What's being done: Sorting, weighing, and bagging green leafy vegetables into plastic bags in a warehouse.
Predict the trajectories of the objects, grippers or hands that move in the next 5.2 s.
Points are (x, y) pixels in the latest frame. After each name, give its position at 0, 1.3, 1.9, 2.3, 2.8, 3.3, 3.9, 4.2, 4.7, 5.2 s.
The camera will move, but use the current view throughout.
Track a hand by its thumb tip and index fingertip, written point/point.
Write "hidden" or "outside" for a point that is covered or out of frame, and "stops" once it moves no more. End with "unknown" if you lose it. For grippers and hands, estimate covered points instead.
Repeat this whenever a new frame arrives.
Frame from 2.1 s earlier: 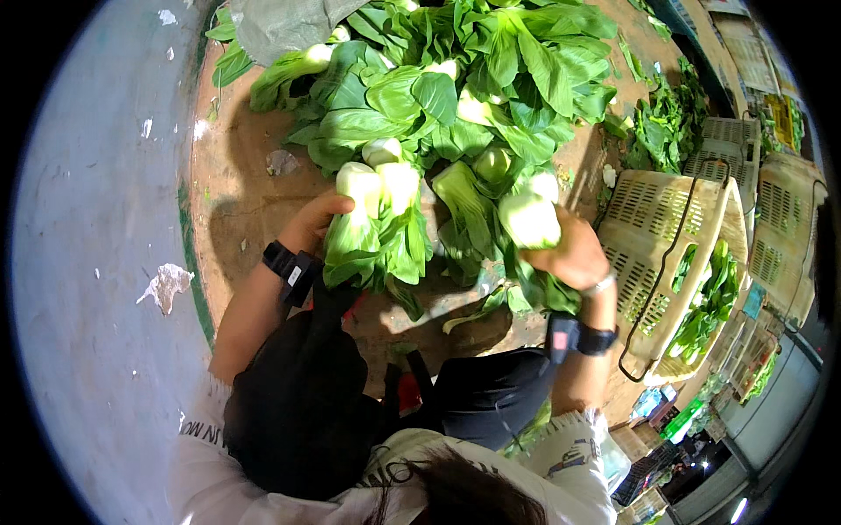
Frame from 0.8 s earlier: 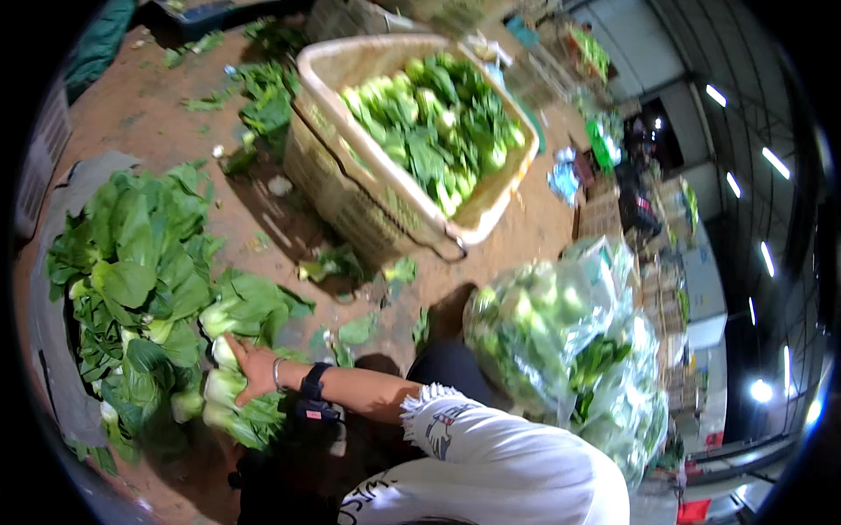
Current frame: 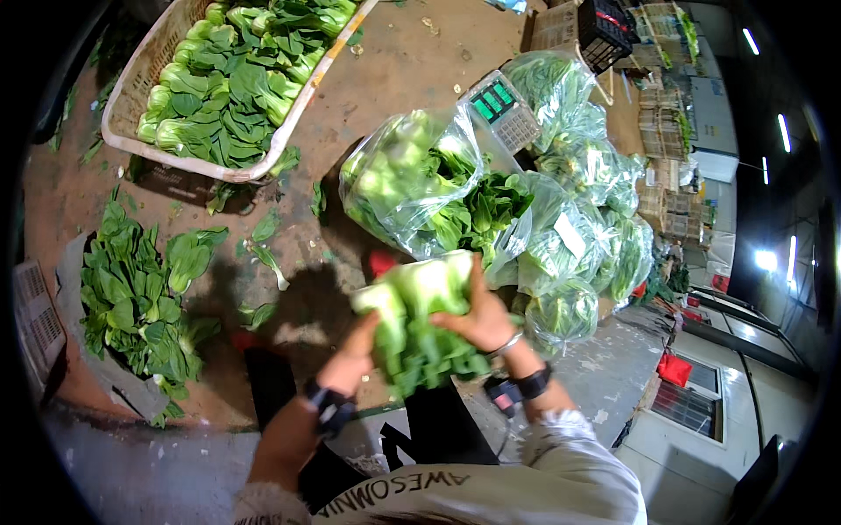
large bunch of bok choy: (420, 319) (427, 176) (426, 186) (420, 175) hidden hidden hidden hidden hidden hidden
bunch of bok choy: hidden hidden hidden hidden hidden hidden (184, 263) (184, 263) (180, 255) (177, 390)
clear plastic bag of bok choy: (427, 184) (437, 182) (427, 183) (445, 175) (442, 170) (443, 180) (421, 183) (432, 196) stops
left hand: (373, 307)/(396, 297) (397, 168)/(377, 153) (373, 176)/(362, 184) (441, 104)/(441, 102) (471, 106)/(462, 108) (472, 145)/(465, 136) (442, 167)/(426, 154) (262, 298)/(264, 292) (202, 354)/(207, 347) (166, 399)/(171, 379)
right hand: (426, 319)/(477, 254) (426, 194)/(442, 147) (429, 199)/(444, 151) (405, 215)/(403, 179) (413, 203)/(409, 173) (420, 189)/(419, 165) (461, 173)/(459, 152) (359, 229)/(348, 217) (191, 268)/(188, 254) (127, 315)/(115, 297)

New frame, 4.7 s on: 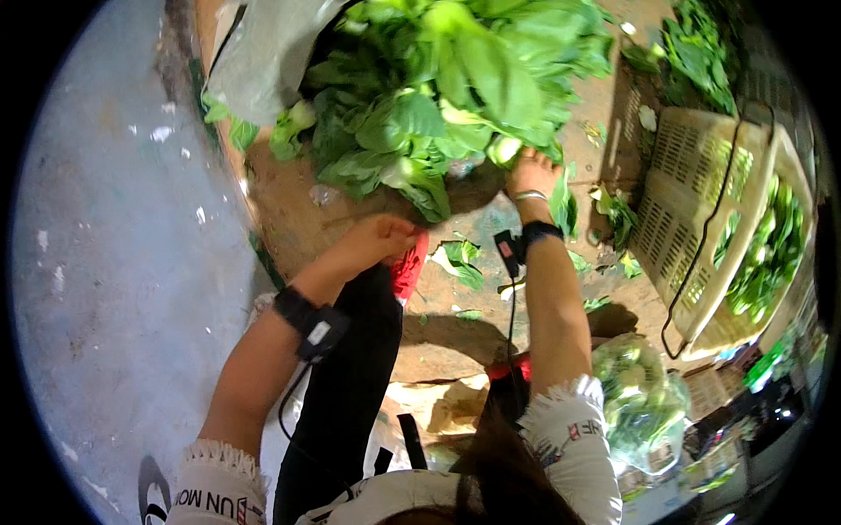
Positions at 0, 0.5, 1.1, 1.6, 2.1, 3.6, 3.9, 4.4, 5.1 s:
bunch of bok choy: (523, 144) (347, 243) (268, 261) (255, 280) (283, 272) (558, 509) (599, 481) (623, 429) hidden
left hand: (412, 245)/(412, 234) (310, 214)/(344, 190) (234, 275)/(271, 230) (229, 294)/(282, 233) (241, 295)/(300, 232) (563, 510)/(583, 464) (588, 485)/(592, 450) (608, 423)/(599, 408) (562, 412)/(546, 413)
right hand: (509, 167)/(523, 157) (450, 65)/(483, 35) (337, 121)/(342, 107) outside (488, 38)/(486, 26) (557, 502)/(567, 482) (598, 479)/(618, 463) (610, 436)/(631, 422) (587, 469)/(595, 463)

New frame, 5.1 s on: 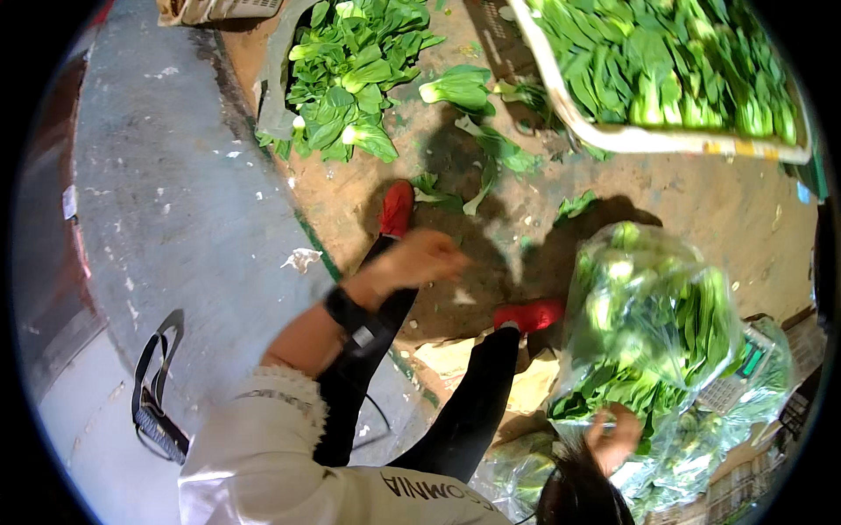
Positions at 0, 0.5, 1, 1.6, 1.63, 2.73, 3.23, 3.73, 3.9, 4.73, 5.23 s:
bunch of bok choy: (457, 88) (456, 86) (345, 147) (305, 162) (306, 167) (361, 157) (334, 175) (482, 403) (511, 444) (607, 443) (634, 477)
left hand: (467, 262)/(456, 270) (382, 152)/(391, 155) (341, 134)/(358, 131) (294, 159)/(319, 154) (296, 163)/(320, 159) (356, 160)/(356, 160) (314, 188)/(328, 183) (432, 398)/(472, 357) (508, 439)/(544, 401) (623, 411)/(608, 388) (662, 462)/(660, 414)
right hand: (592, 412)/(608, 403) (463, 89)/(460, 72) (371, 71)/(369, 62) (391, 45)/(390, 37) (394, 47)/(392, 37) (373, 155)/(378, 134) (346, 187)/(368, 158) (483, 427)/(501, 395) (508, 451)/(510, 422) (586, 465)/(600, 434) (599, 497)/(610, 470)

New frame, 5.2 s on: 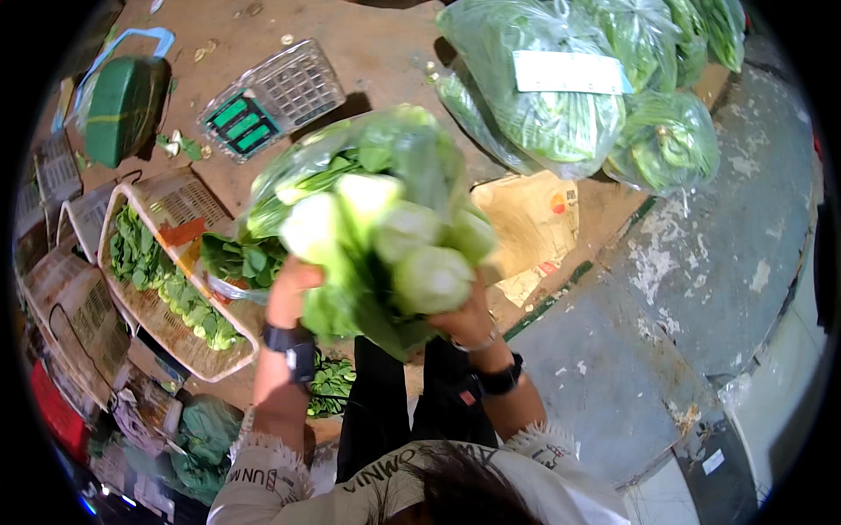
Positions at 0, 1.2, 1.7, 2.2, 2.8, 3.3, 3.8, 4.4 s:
bunch of bok choy: (384, 256) (442, 260) (423, 181) (421, 180) (418, 179) (422, 180) (419, 163) (419, 163)
clear plastic bag of bok choy: (348, 184) (348, 184) (348, 184) (352, 194) (354, 196) (350, 193) (317, 207) (330, 206)
left hand: (316, 270)/(330, 222) (448, 256)/(458, 210) (430, 229)/(435, 162) unknown
right hand: (411, 323)/(430, 247) (421, 294)/(435, 268) (403, 221)/(420, 214) (439, 124)/(444, 124) (487, 189)/(494, 184) (494, 212)/(474, 214) (512, 191)/(464, 189) (513, 196)/(471, 196)

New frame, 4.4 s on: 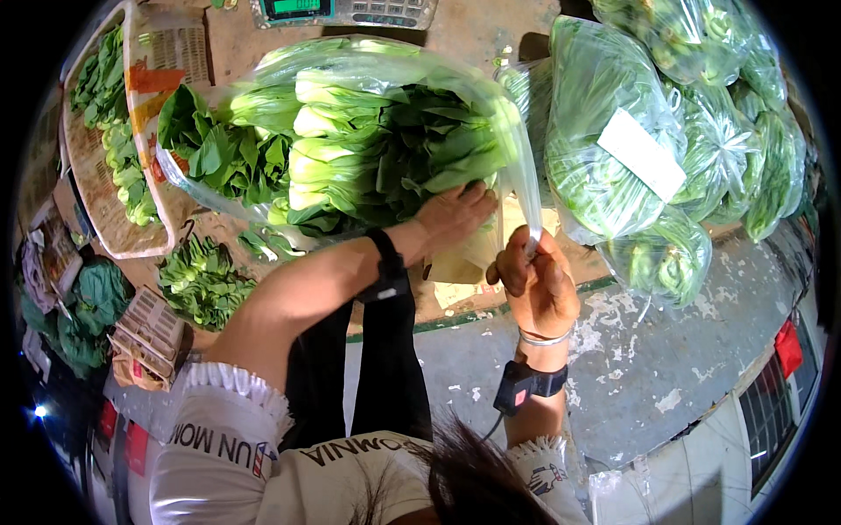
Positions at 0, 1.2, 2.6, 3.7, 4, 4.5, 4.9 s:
small bunch of bok choy: hidden hidden hidden (221, 244) (223, 234) (179, 265) (175, 269)
clear plastic bag of bok choy: (352, 142) (335, 158) (309, 172) (375, 91) (392, 88) (374, 82) (394, 81)
left hand: (476, 216)/(493, 202) (446, 210)/(430, 193) (471, 226)/(467, 221) (215, 255)/(218, 244) (214, 252)/(214, 244) (181, 281)/(180, 265) (179, 286)/(180, 267)
right hand: (567, 265)/(518, 229) (586, 274)/(529, 232) (593, 258)/(546, 210) (430, 159)/(465, 136) (433, 147)/(471, 126) (422, 121)/(457, 103) (466, 135)/(493, 118)

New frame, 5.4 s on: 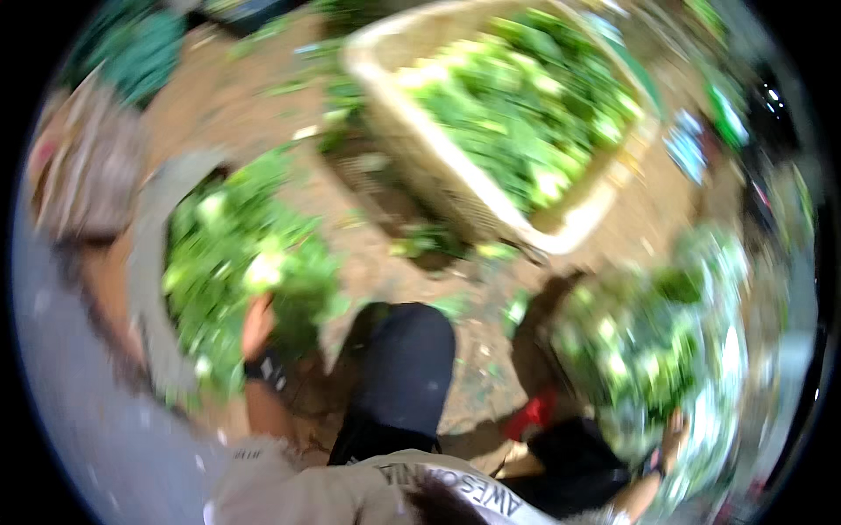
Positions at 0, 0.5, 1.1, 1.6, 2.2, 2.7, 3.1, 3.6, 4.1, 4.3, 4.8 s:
small bunch of bok choy: (282, 282) (393, 339) (696, 384) (678, 403) (672, 400) (659, 393) (685, 409) (685, 409) (685, 409) (685, 409) hidden
clear plastic bag of bok choy: (631, 348) (634, 337) (684, 389) (713, 396) (704, 386) (685, 355) (666, 355) (690, 363) (718, 373) (710, 365) (693, 361)
single bok choy: hidden hidden hidden (704, 280) (704, 280) (704, 280) (704, 280) (704, 280) (673, 283) (661, 284) (686, 308)
left hand: (269, 309)/(262, 291) (375, 381)/(392, 328) (698, 386)/(706, 344) (665, 406)/(679, 404) (656, 422)/(678, 400) (634, 414)/(661, 398) (699, 349)/(709, 324) (724, 279)/(722, 291) (743, 299)/(726, 316) (734, 280)/(719, 301) (742, 294)/(726, 298)
right hand: (693, 419)/(690, 409) (705, 402)/(701, 399) (719, 438)/(716, 409) (727, 430)/(726, 406) (723, 441)/(714, 404) (708, 417)/(705, 393) (703, 414)/(704, 401) (696, 422)/(696, 413) (674, 318)/(673, 305) (647, 295)/(652, 276) (691, 327)/(696, 310)

